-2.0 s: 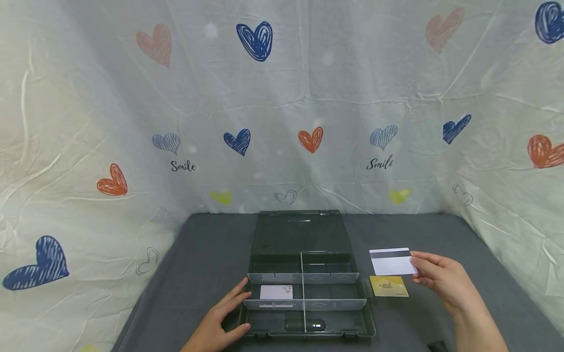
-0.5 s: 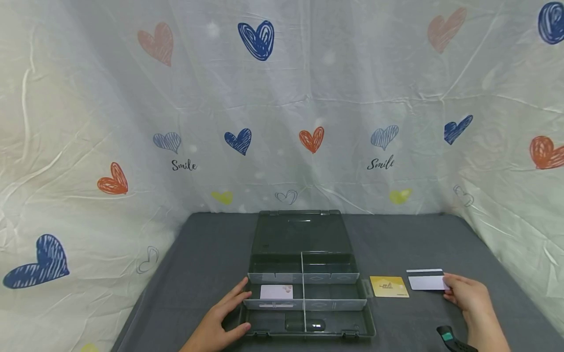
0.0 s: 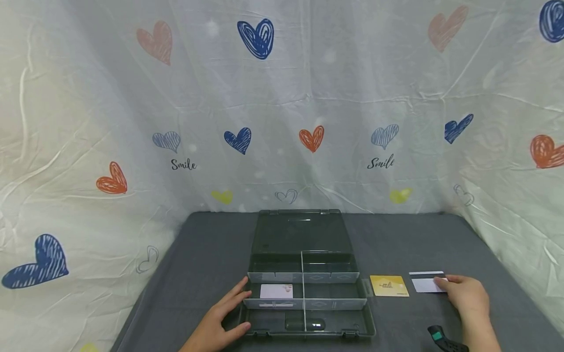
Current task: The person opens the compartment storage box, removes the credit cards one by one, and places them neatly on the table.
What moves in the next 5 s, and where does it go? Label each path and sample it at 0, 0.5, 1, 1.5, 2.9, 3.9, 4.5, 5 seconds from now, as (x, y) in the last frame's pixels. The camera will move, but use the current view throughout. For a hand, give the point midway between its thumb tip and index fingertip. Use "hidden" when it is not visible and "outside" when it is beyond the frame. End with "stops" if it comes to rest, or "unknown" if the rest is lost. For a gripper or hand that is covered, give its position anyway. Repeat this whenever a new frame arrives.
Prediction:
white striped card with red logo: (277, 294) (277, 294) (277, 294) (277, 294) (277, 294) (277, 294) (273, 293) (264, 291)
right hand: (442, 281) (441, 286) (439, 281) (417, 260) (320, 268) (283, 293) (285, 291) (276, 292)

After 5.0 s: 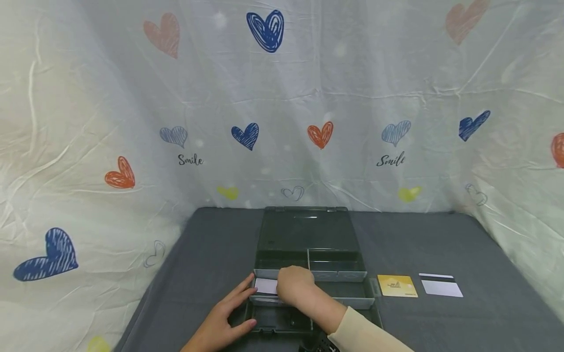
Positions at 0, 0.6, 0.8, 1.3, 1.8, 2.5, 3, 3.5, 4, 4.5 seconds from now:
white striped card with red logo: (271, 288) (270, 289) (270, 287) (267, 284) (268, 283) (280, 277) (301, 275) (322, 280) (347, 287) (384, 304)
right hand: (282, 289) (281, 288) (281, 285) (272, 280) (271, 277) (292, 268) (316, 267) (337, 272) (362, 279) (398, 294)

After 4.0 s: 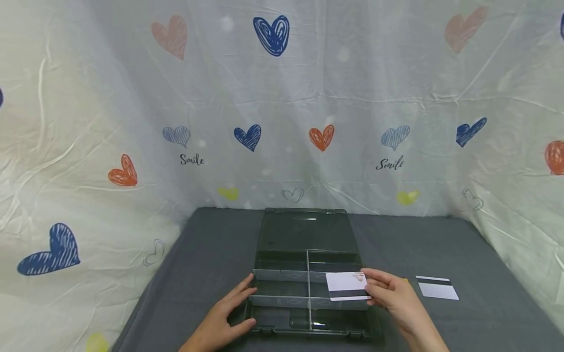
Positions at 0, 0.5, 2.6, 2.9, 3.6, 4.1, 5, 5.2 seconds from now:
white striped card with red logo: (348, 286) (384, 304) hidden (402, 324) stops
right hand: (362, 279) (396, 295) unknown

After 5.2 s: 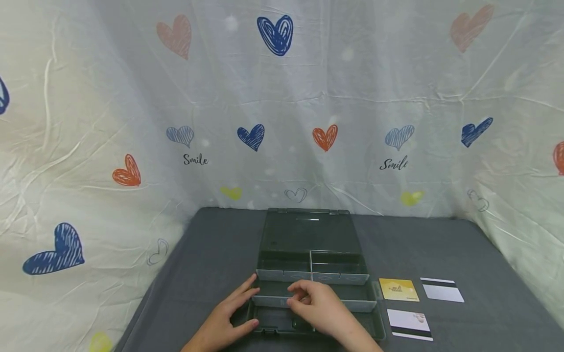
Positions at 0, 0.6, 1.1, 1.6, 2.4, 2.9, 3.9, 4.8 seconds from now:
glossy black card: (276, 318) (276, 318) (269, 319) (268, 317) (269, 317) (267, 312) (270, 310) (288, 308)
right hand: (285, 299) (275, 320) (273, 324) (274, 322) (276, 312) (272, 308) (279, 301) (302, 297)

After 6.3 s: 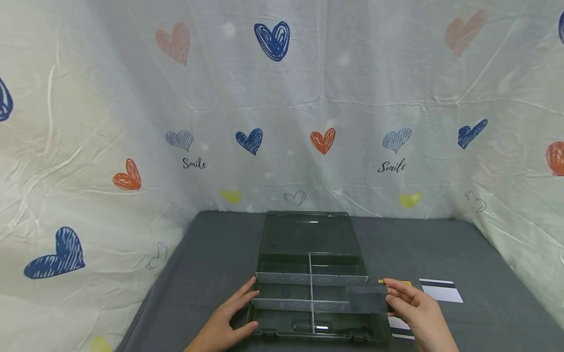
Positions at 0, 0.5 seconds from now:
glossy black card: (368, 300) (401, 298)
right hand: (384, 288) (410, 286)

